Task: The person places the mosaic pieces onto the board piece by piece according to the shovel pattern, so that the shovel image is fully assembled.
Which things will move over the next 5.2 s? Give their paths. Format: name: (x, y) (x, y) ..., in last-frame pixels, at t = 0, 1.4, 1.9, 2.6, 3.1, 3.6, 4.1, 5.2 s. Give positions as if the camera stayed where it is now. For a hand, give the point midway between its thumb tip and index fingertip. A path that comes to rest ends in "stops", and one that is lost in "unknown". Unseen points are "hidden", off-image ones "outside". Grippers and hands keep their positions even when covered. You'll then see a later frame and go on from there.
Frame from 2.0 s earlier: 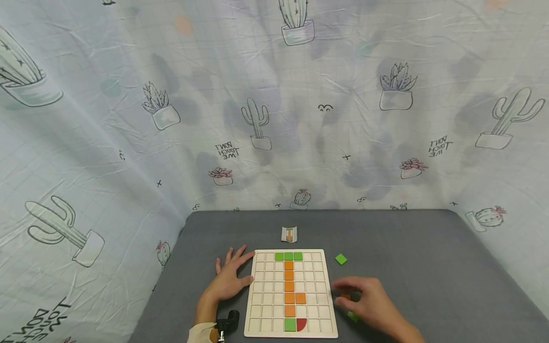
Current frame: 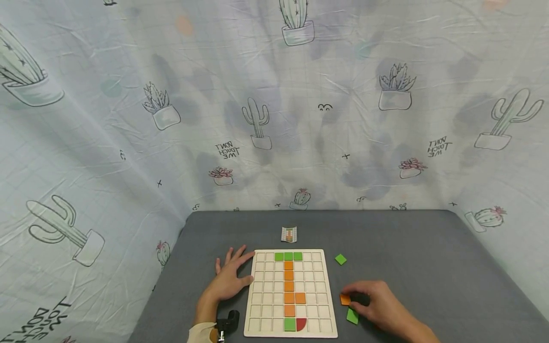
orange square tile: (346, 299) (313, 287) (294, 285) (280, 295) stops
right hand: (342, 304) (313, 290) (292, 288) (277, 298) (274, 300) (273, 300) (283, 292) (335, 273)

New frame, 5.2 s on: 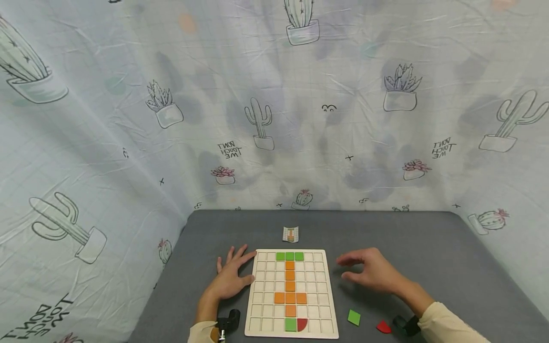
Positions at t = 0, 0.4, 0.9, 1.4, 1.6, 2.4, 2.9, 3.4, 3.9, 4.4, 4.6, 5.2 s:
green square tile: (342, 259) (342, 259) (340, 259) (341, 260) (342, 260) (343, 273) (328, 294) (309, 307) (303, 310) stops
right hand: (337, 273) (339, 265) (337, 261) (341, 262) (341, 261) (343, 276) (328, 297) (307, 310) (300, 315) (299, 315) (300, 314) (314, 315)

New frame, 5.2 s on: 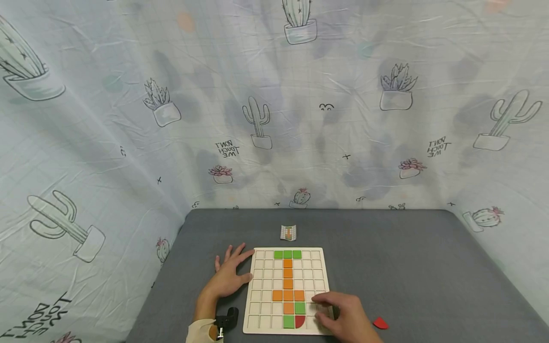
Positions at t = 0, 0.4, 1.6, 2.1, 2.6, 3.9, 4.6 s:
green square tile: (352, 314) (352, 314) (351, 313) (351, 313) (343, 305) (291, 296) (278, 307)
right hand: (311, 312) (338, 319) (347, 319) (349, 319) (342, 309) (287, 302) (273, 313)

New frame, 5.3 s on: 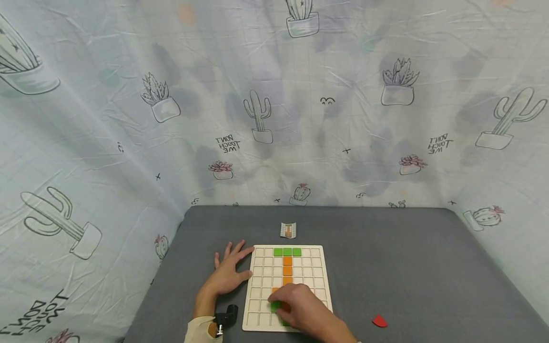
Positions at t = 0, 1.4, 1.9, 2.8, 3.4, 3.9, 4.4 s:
right hand: (269, 311) (273, 311) (287, 308) (350, 318) (378, 325) (379, 333) (371, 327)

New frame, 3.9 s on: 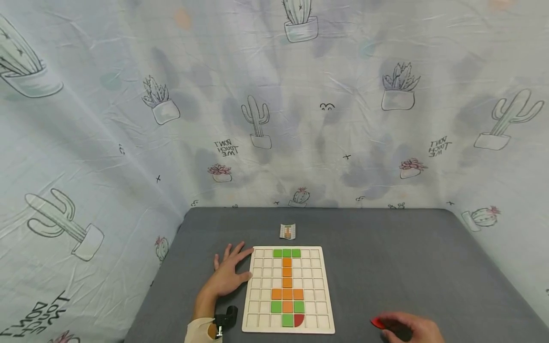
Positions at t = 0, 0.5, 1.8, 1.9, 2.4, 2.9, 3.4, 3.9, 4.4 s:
red quarter-circle tile: (378, 323) (373, 322) (308, 305) (302, 305) (279, 315) (278, 321) stops
right hand: (379, 332) (371, 326) (305, 311) (298, 312) (273, 323) (270, 330) stops

